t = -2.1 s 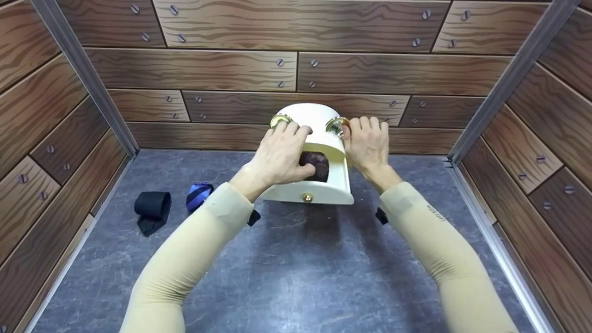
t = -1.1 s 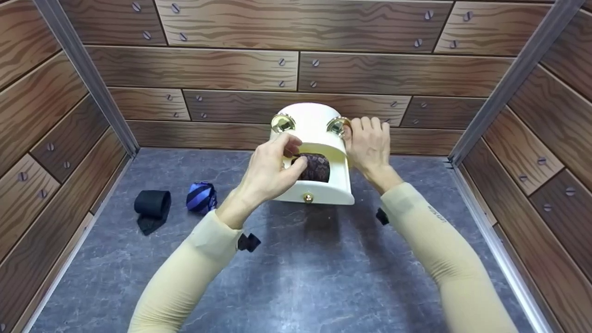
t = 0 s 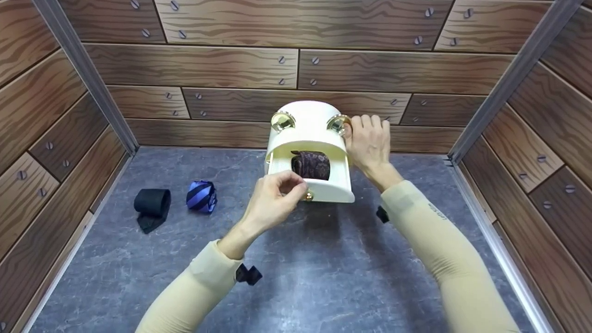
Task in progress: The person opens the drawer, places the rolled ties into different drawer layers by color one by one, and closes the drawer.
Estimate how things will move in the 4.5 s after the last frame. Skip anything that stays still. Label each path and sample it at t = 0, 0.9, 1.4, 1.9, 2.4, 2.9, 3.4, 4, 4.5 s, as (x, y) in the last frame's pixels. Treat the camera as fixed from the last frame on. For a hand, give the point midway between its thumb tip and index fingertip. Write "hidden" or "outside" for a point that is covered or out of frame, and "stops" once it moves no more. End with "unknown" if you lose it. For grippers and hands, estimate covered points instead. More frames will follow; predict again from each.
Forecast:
cream arched drawer with gold knob: (311, 186) (308, 186) (309, 186) (308, 181) (308, 175) (308, 171) (309, 167) (309, 163) (309, 158)
left hand: (315, 192) (322, 208) (324, 204) (324, 200) (324, 194) (323, 190) (325, 186) (324, 180) (324, 176)

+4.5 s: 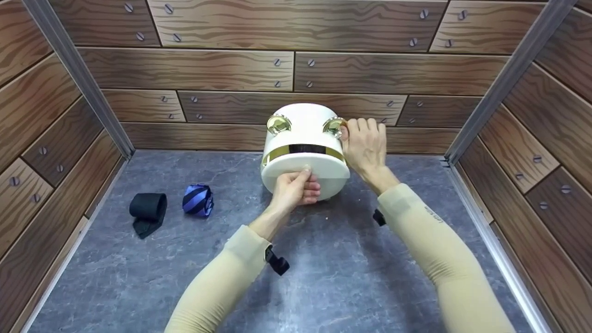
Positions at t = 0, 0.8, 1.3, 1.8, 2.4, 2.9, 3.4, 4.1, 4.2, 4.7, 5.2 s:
cream rectangular drawer with gold knob: (323, 186) (323, 186) (323, 186) (323, 186) (323, 186) (323, 186) (323, 186) (309, 177) stops

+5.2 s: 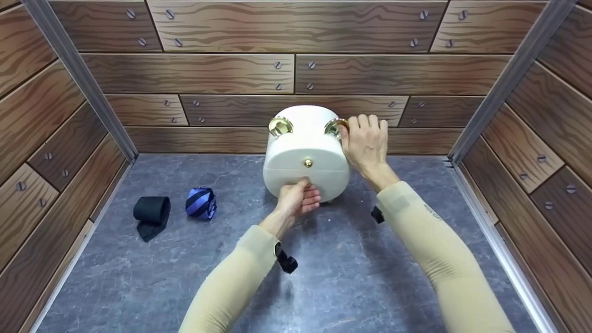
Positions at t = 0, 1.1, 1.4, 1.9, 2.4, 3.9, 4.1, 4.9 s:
cream rectangular drawer with gold knob: (308, 179) (308, 182) (308, 183) (307, 185) (307, 187) (308, 193) stops
left hand: (321, 189) (321, 193) (321, 194) (320, 198) (320, 202) (321, 213) (322, 215) (322, 220)

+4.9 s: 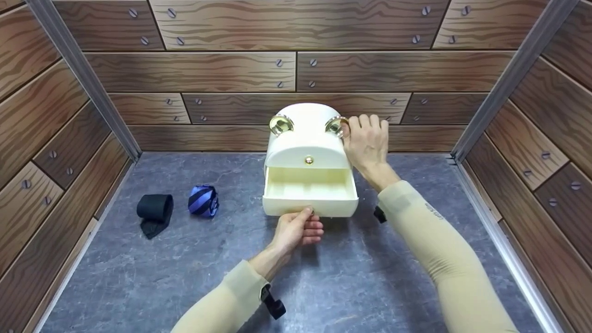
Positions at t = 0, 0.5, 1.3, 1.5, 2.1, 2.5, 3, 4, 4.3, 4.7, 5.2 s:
left hand: (324, 217) (324, 220) (324, 225) (323, 225) (323, 228) (325, 232) (322, 244) (298, 253) (288, 252) (278, 247) (269, 237)

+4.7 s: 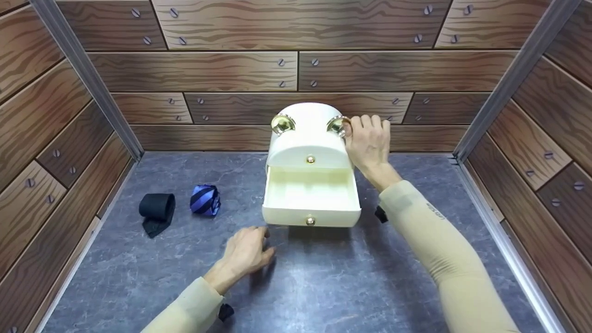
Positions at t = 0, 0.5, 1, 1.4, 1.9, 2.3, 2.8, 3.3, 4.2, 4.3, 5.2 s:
left hand: (279, 246) (270, 236) (254, 224) (242, 218) (230, 208) (223, 205) (213, 201) (214, 200) (221, 202) stops

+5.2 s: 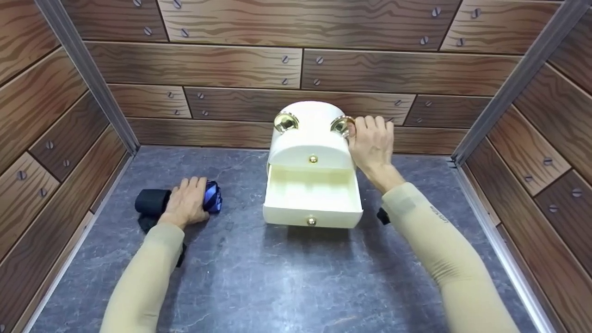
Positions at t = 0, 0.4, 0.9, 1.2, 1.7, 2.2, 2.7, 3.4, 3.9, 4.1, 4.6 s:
blue striped rolled tie: (211, 197) (212, 195) (211, 188) (212, 183) (221, 174) (229, 167) (240, 163) (262, 161) (278, 163) (284, 165) (297, 171)
left hand: (217, 199) (219, 201) (218, 194) (219, 189) (225, 179) (233, 172) (243, 167) (264, 164) (277, 167) (283, 169) (295, 175)

